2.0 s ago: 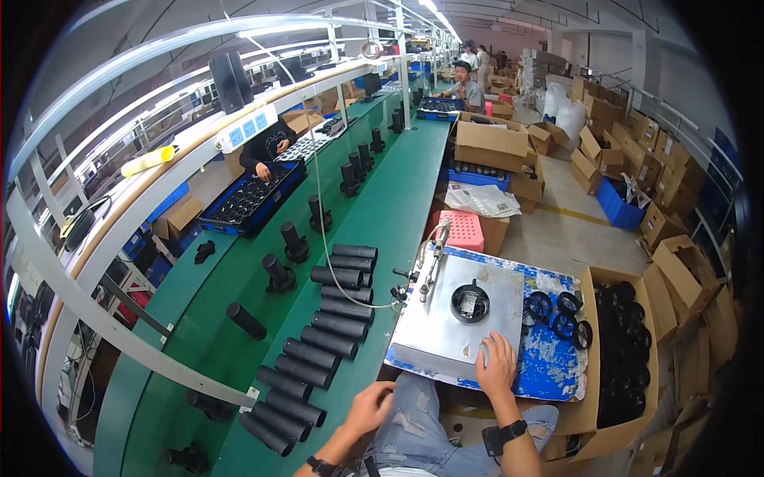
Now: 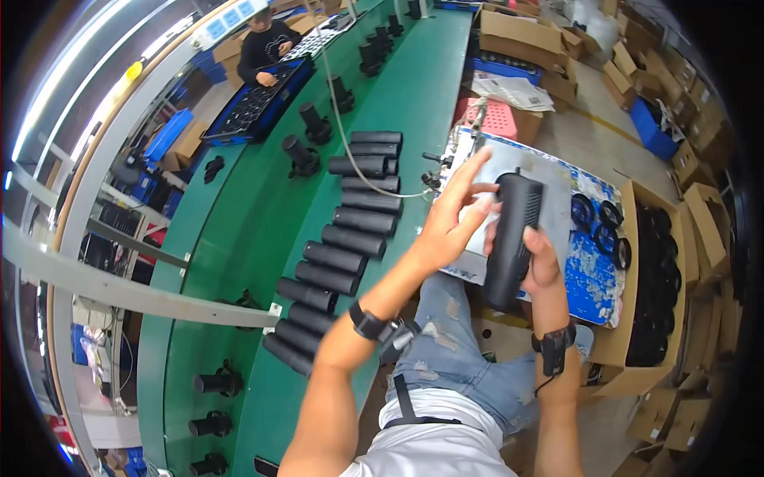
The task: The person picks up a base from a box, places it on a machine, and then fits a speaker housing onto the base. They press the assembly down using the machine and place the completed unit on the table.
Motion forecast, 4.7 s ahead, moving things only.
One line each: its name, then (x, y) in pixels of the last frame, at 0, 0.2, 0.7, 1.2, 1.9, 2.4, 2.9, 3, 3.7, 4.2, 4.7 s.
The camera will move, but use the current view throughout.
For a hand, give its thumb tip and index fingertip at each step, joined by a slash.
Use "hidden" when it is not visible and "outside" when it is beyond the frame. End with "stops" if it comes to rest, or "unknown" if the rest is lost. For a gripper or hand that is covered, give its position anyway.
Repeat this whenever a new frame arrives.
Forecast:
black cylindrical speaker housing: (512, 242) (554, 236) (553, 179) (526, 168) (530, 187) (533, 192) (529, 180) (529, 179) (530, 183) (535, 187) (537, 189)
left hand: (488, 214)/(489, 174) (524, 272)/(521, 243) (484, 219)/(481, 202) (485, 226)/(485, 212) (485, 227)/(485, 216) stops
right hand: (535, 230)/(501, 212) (573, 232)/(557, 202) (554, 180)/(560, 152) (518, 160)/(516, 145) (514, 186)/(518, 164) (512, 184)/(518, 169) (521, 166)/(533, 150) (518, 167)/(527, 148) (524, 177)/(526, 159) (528, 190)/(520, 167) (536, 190)/(517, 169)

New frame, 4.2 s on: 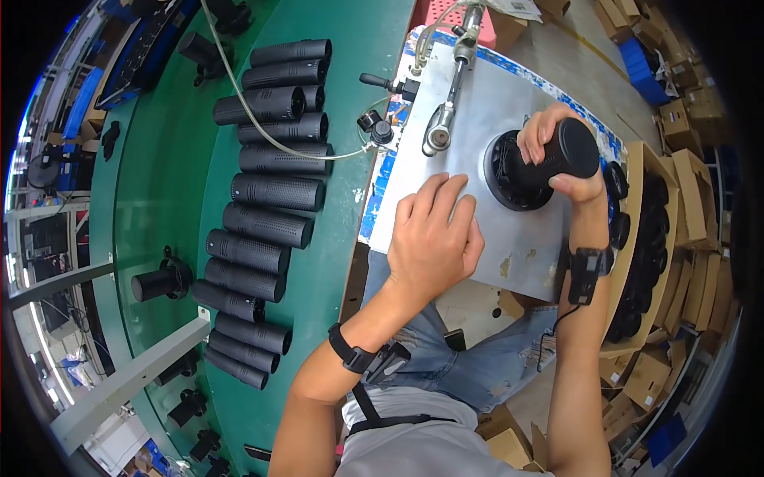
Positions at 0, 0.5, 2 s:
right hand: (557, 185)/(547, 134) (574, 194)/(546, 142) (589, 182)/(585, 138)

